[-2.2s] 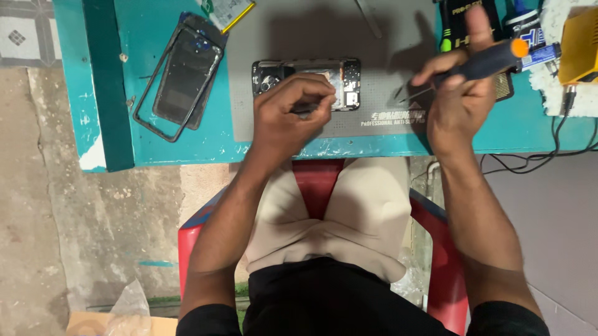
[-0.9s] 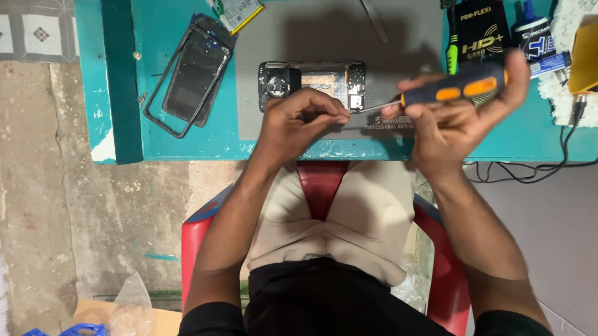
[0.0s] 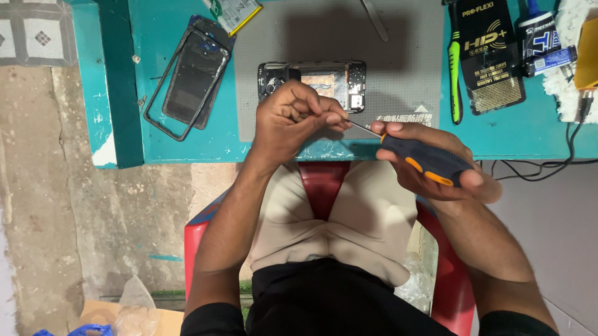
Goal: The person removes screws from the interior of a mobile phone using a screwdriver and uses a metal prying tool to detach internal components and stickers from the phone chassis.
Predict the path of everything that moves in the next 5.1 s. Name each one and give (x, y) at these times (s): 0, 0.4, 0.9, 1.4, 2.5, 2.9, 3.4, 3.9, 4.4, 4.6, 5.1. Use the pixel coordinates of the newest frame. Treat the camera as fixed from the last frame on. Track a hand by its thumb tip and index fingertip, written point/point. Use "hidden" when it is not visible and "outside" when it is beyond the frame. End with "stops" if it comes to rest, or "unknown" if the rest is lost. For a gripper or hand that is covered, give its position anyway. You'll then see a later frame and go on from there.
dark blue and orange screwdriver: (411, 153) (411, 154) (410, 156) (412, 142) (391, 81) (389, 78) (383, 70) (377, 58) (369, 54) (374, 48) (372, 44)
left hand: (330, 113)/(317, 108) (332, 113)/(318, 107) (333, 114)/(320, 107) (345, 122)/(338, 117) (335, 95)/(352, 66) (333, 97)/(349, 64) (320, 96)/(336, 62) (283, 113)/(284, 92) (290, 116)/(286, 100) stops
right hand: (476, 167)/(403, 133) (474, 176)/(399, 134) (473, 184)/(395, 134) (474, 148)/(400, 117) (368, 91)/(420, 63) (365, 88)/(415, 57) (357, 90)/(403, 44) (361, 85)/(397, 28) (357, 89)/(375, 32) (353, 85)/(384, 18) (354, 74)/(383, 12)

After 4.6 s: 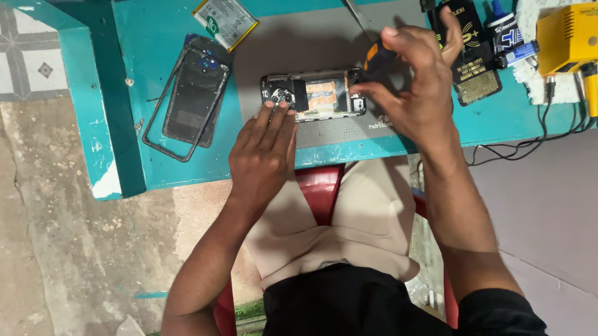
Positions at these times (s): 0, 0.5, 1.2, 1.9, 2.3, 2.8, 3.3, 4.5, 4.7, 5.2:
dark blue and orange screwdriver: (376, 60) (374, 56) (373, 61) (374, 57) (385, 62) (380, 61) (375, 62) (369, 58) (375, 56) (438, 65)
left hand: (293, 128)/(291, 114) (294, 128)/(291, 114) (294, 126)/(290, 114) (293, 125)/(291, 113) (293, 127)/(291, 115) (293, 126)/(291, 114) (293, 127)/(291, 114) (249, 115)/(250, 97) (174, 99)/(171, 88) (192, 111)/(197, 98)
right hand: (355, 94)/(386, 33) (356, 84)/(384, 28) (352, 90)/(385, 35) (360, 84)/(387, 32) (357, 91)/(395, 35) (359, 89)/(389, 30) (358, 88)/(383, 34) (354, 85)/(384, 38) (351, 82)/(397, 39) (401, 84)/(490, 60)

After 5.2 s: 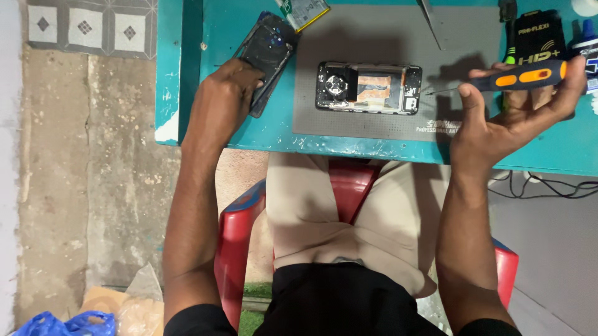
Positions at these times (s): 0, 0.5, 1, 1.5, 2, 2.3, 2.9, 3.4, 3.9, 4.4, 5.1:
dark blue and orange screwdriver: (505, 80) (507, 88) (516, 112) (483, 135) (486, 143) (485, 143) (481, 139) (471, 133) (462, 125) (458, 117) (467, 114)
left hand: (254, 86)/(262, 76) (258, 91)/(266, 85) (341, 129)/(341, 123) (406, 124)/(399, 122) (401, 123)/(394, 112) (402, 121)/(395, 107) (402, 124)/(398, 110) (410, 120)/(410, 106) (401, 113)/(414, 98) (391, 112)/(416, 91) (387, 124)/(423, 88)
right hand: (460, 95)/(564, 81) (465, 91)/(573, 80) (475, 102)/(590, 114) (442, 131)/(557, 141) (445, 142)/(556, 149) (444, 143)/(553, 149) (439, 139)/(545, 147) (429, 132)/(524, 136) (424, 128)/(506, 127) (421, 121)/(502, 115) (436, 115)/(516, 110)

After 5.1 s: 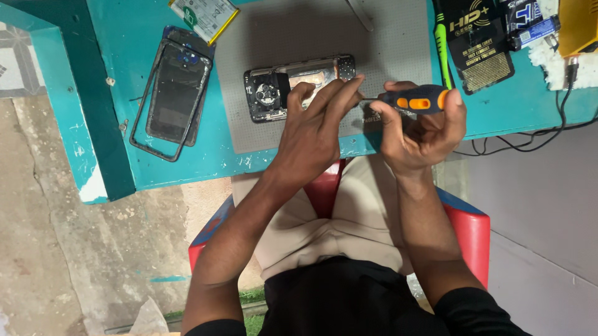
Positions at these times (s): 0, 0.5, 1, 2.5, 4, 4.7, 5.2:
dark blue and orange screwdriver: (407, 100) (405, 97) (403, 94) (383, 79) stops
left hand: (332, 118)/(357, 76) (333, 116)/(353, 79) (330, 113)/(350, 76) (328, 111)/(344, 71) (330, 116)/(345, 77) stops
right hand: (378, 102)/(455, 94) (373, 100)/(448, 87) (372, 98)/(445, 82) (368, 107)/(391, 60) (371, 97)/(400, 49) (370, 100)/(394, 51) (369, 102)/(400, 51)

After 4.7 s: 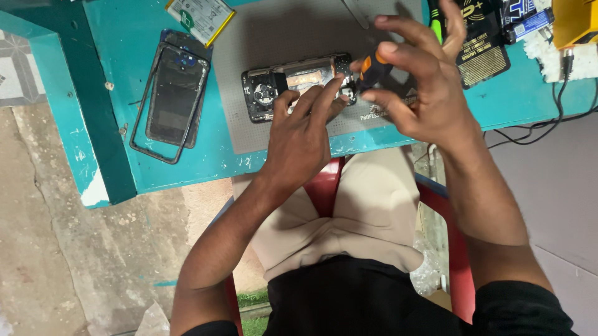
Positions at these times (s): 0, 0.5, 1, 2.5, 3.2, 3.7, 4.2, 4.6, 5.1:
dark blue and orange screwdriver: (373, 70) (376, 72) (378, 68) (372, 73) (371, 66) (376, 63) (441, 22) (436, 22) (434, 25)
left hand: (322, 115)/(336, 76) (322, 116)/(334, 75) (316, 116)/(325, 69) (317, 116)/(326, 69) (317, 115)/(326, 69) (315, 125)/(330, 73) (129, 98)/(126, 87) (141, 89)/(143, 85) (134, 82)/(135, 82)
right hand: (363, 97)/(384, 48) (363, 100)/(391, 48) (367, 93)/(387, 44) (355, 102)/(380, 49) (355, 95)/(378, 40) (357, 94)/(388, 41) (412, 48)/(480, 3) (409, 54)/(472, 12) (412, 58)/(471, 12)

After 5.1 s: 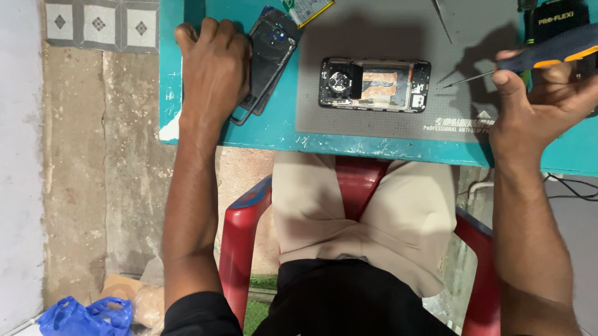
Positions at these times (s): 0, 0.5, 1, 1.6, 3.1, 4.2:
dark blue and orange screwdriver: (531, 59) (544, 60) (547, 63) (503, 136) (501, 28) (481, 30)
left hand: (240, 51)/(241, 51) (311, 77)/(309, 74) (409, 80)/(414, 72) (414, 100)/(421, 103) (399, 89)/(433, 60) (397, 88)/(426, 65)
right hand: (498, 87)/(575, 54) (499, 79)/outside (500, 76)/outside (592, 157)/(485, 113) (465, 49)/(552, 3) (445, 53)/(524, 1)

